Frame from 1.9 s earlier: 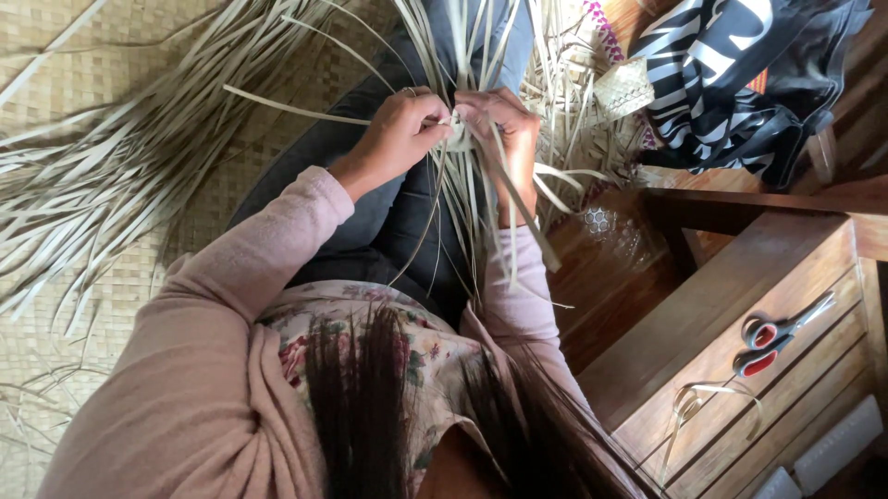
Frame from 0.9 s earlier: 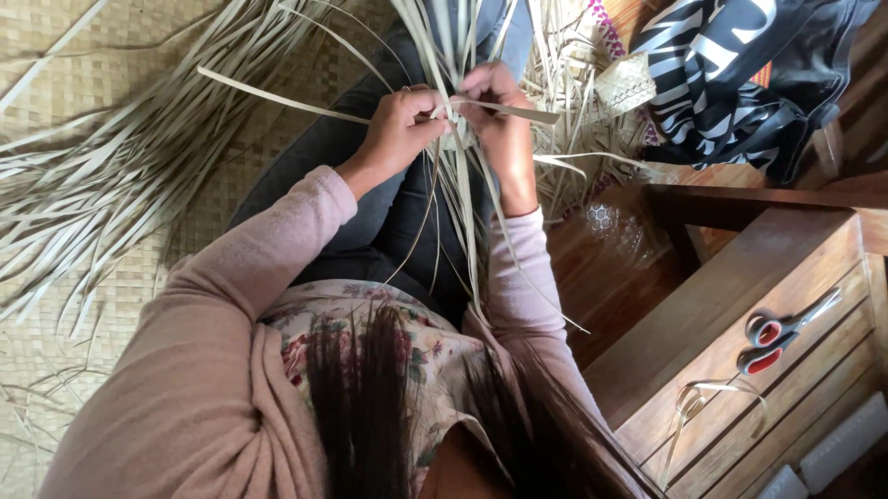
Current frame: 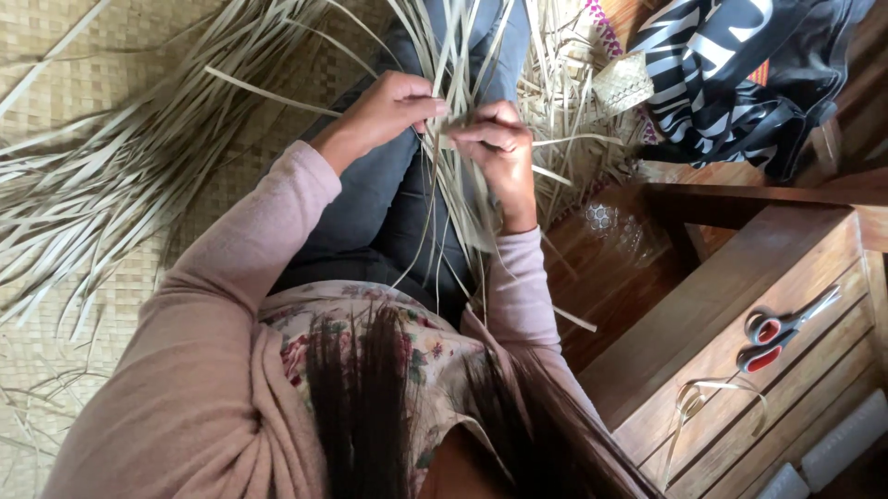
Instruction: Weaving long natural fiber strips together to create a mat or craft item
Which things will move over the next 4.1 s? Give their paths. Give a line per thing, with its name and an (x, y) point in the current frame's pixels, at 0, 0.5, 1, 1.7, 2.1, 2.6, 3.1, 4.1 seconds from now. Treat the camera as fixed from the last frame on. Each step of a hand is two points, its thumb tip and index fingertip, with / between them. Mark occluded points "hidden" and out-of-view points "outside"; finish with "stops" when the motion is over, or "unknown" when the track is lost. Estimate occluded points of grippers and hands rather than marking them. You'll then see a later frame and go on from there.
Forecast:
partly woven fiber piece with long loose ends: (444, 130) (452, 121) (457, 125) (456, 132) (476, 140) (482, 134) (462, 125) (498, 102)
left hand: (442, 109)/(425, 123) (442, 106)/(416, 111) (439, 117)/(415, 123) (437, 125)/(426, 133) (445, 127)/(437, 130) (436, 118)/(427, 119) (425, 101)/(424, 94) (477, 140)/(492, 118)
right hand: (448, 142)/(450, 132) (440, 142)/(432, 120) (418, 143)/(406, 120) (447, 164)/(442, 150) (463, 171)/(464, 159) (579, 215)/(576, 204) (427, 198)/(478, 124) (548, 23)/(547, 9)

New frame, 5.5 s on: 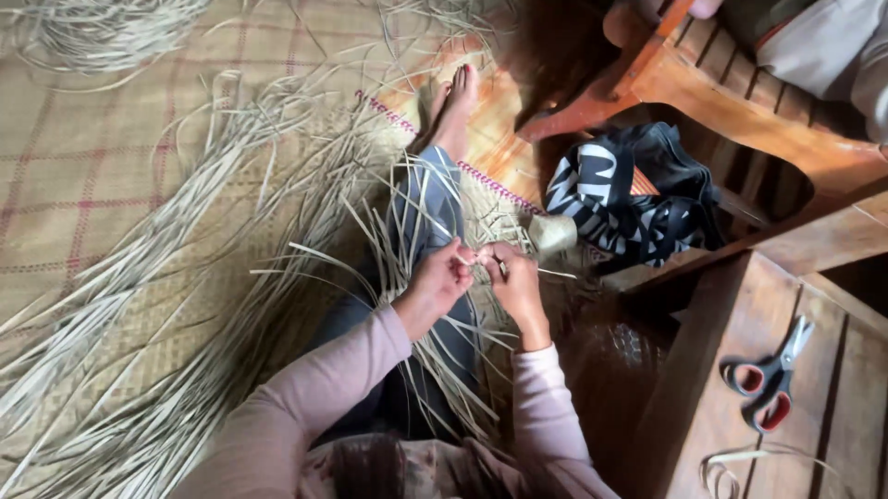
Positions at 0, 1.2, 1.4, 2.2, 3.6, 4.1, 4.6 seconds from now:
partly woven fiber piece with long loose ends: (427, 294) (427, 294) (427, 294) (427, 294) (393, 288) stops
single pale fiber strip: (473, 258) (431, 275) (453, 265) (486, 240) (399, 277) (395, 280) (394, 285)
left hand: (455, 234)/(466, 250) (421, 309)/(403, 323) (404, 303)/(408, 319) (455, 268)/(452, 295) (385, 278)/(382, 289) (382, 281)/(378, 274) (384, 282)/(376, 285)
right hand: (480, 258)/(480, 261) (451, 259)/(441, 260) (515, 244)/(508, 230) (494, 235)/(485, 228) (405, 277)/(401, 275) (404, 280)/(404, 275) (402, 284)/(402, 281)

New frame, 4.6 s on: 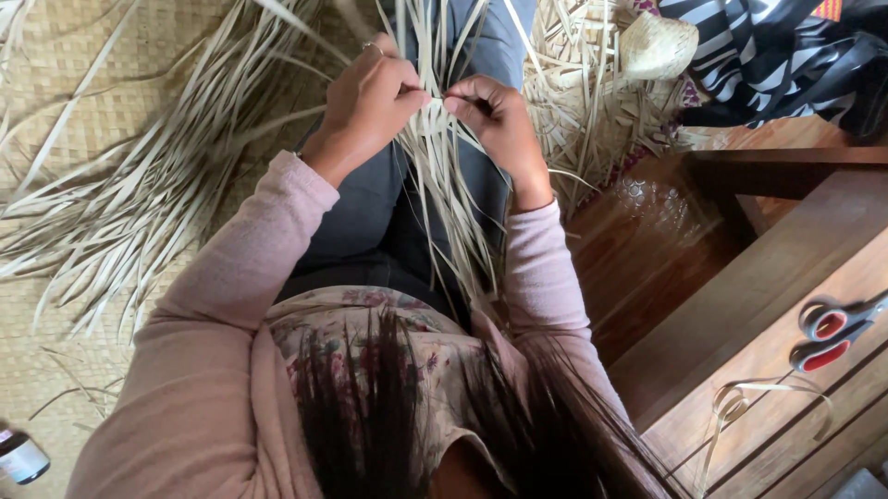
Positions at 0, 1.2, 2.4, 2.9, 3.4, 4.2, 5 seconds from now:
partly woven fiber piece with long loose ends: (433, 118) (438, 130) (445, 137) (448, 130) (448, 130) (441, 137) (443, 136)
left hand: (419, 95)/(408, 96) (427, 115)/(419, 116) (445, 135)/(431, 127) (448, 128)/(432, 128) (441, 133)/(427, 131) (440, 126)/(433, 123) (445, 117)/(432, 117)
right hand: (447, 105)/(447, 99) (432, 143)/(437, 127) (455, 126)/(450, 136) (453, 117)/(449, 107) (443, 107)/(447, 107) (445, 159)/(443, 150) (451, 146)/(450, 141)

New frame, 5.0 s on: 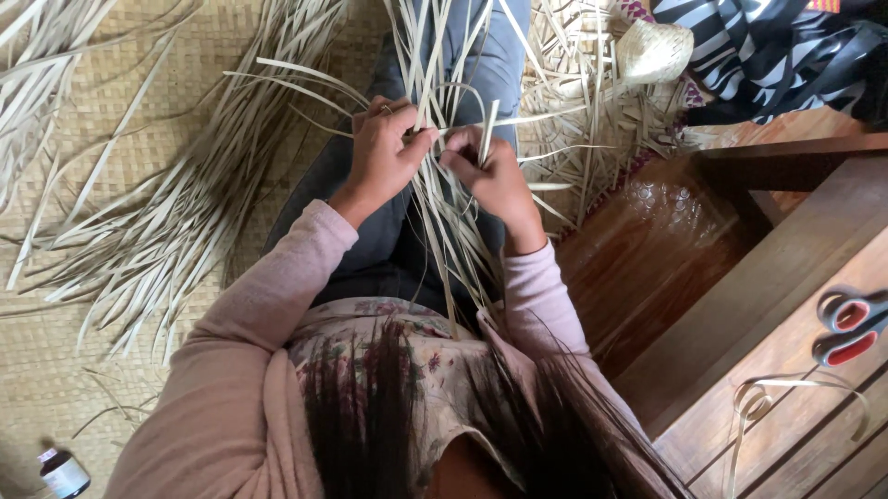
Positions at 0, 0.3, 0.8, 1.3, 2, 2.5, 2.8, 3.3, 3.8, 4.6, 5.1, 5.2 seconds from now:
partly woven fiber piece with long loose ends: (433, 150) (434, 151) (432, 146) (433, 145) (438, 142) (430, 142) (433, 139) (425, 136) (425, 144) (418, 149) (405, 145) (404, 146)
left hand: (437, 133)/(425, 134) (451, 148)/(430, 150) (444, 153)/(433, 149) (441, 140)/(429, 134) (446, 132)/(436, 134) (451, 139)/(438, 139) (455, 136)/(434, 142) (444, 131)/(433, 134) (453, 101)/(422, 137) (412, 126)/(410, 127) (392, 135)/(400, 85) (403, 136)/(394, 78)
right hand: (443, 159)/(442, 155) (455, 146)/(448, 144) (441, 124)/(447, 130) (446, 161)/(445, 156) (453, 157)/(456, 151) (490, 129)/(493, 116) (458, 147)/(478, 148) (614, 119)/(635, 147) (431, 156)/(435, 140) (425, 138)/(425, 134) (417, 155)/(411, 127) (409, 152)/(399, 133)

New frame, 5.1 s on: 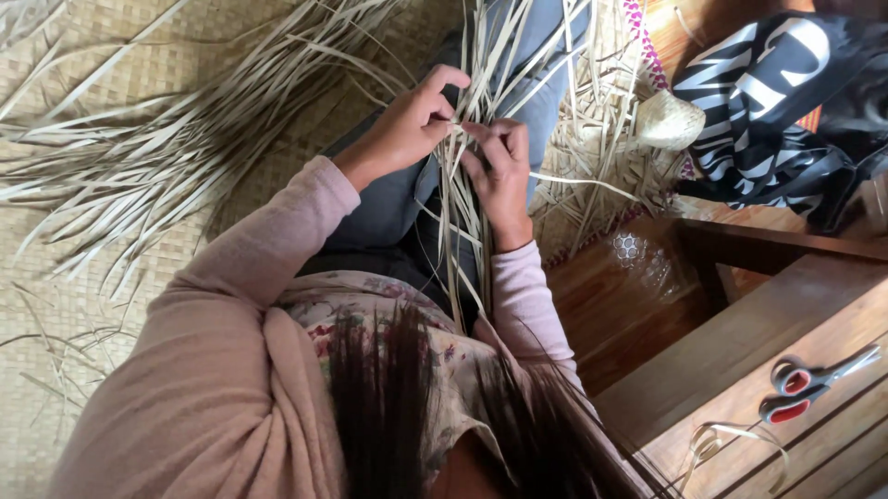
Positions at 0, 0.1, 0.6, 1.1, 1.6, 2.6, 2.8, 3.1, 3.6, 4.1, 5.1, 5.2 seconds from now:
partly woven fiber piece with long loose ends: (457, 140) (457, 141) (460, 144) (459, 146) (466, 139) (465, 140) (469, 142) (459, 151) (462, 157) (469, 145) stops
left hand: (442, 128)/(467, 85) (452, 132)/(467, 76) (448, 135)/(459, 110) (448, 136)/(448, 136) (459, 142)/(453, 141) (463, 145)/(450, 143) (471, 127)/(441, 143) (470, 118)/(434, 124) (451, 152)/(458, 125) (473, 159)/(452, 169) (710, 463)/(728, 471) (663, 478)/(658, 478)
right hand: (460, 153)/(466, 126) (457, 148)/(455, 128) (458, 134)/(462, 127) (457, 153)/(446, 148) (473, 125)/(483, 124) (469, 118)/(482, 118) (440, 164)/(497, 143) (431, 171)/(481, 153) (431, 177)/(485, 153) (501, 200)/(527, 179) (571, 177)/(581, 171) (568, 137)/(571, 131)

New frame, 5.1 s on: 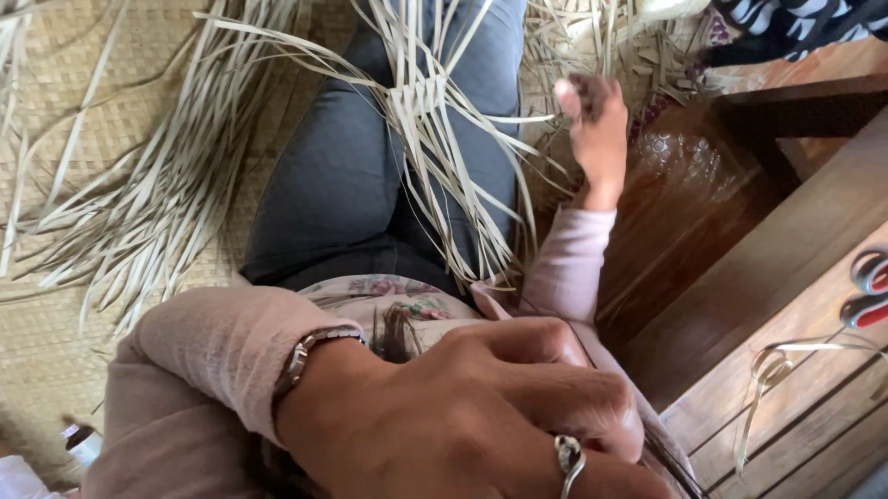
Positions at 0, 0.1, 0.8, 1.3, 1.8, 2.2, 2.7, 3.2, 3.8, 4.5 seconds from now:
single pale fiber strip: hidden hidden (590, 90) (586, 96) (635, 110) (632, 96) outside (598, 1) (554, 67) outside
left hand: outside outside (600, 287)/(656, 299) (575, 91)/(584, 72) (618, 108)/(620, 108) (585, 136)/(577, 144) (511, 4)/(538, 40) outside (480, 128)/(497, 135) (417, 106)/(437, 114)
right hand: (557, 88)/(571, 75) (545, 38)/(549, 28) (579, 37)/(573, 39) (593, 104)/(563, 123) (649, 117)/(642, 117) (661, 80)/(644, 77) (797, 116)/(777, 112) (597, 21)/outside (620, 20)/(612, 23) (641, 88)/(604, 96)

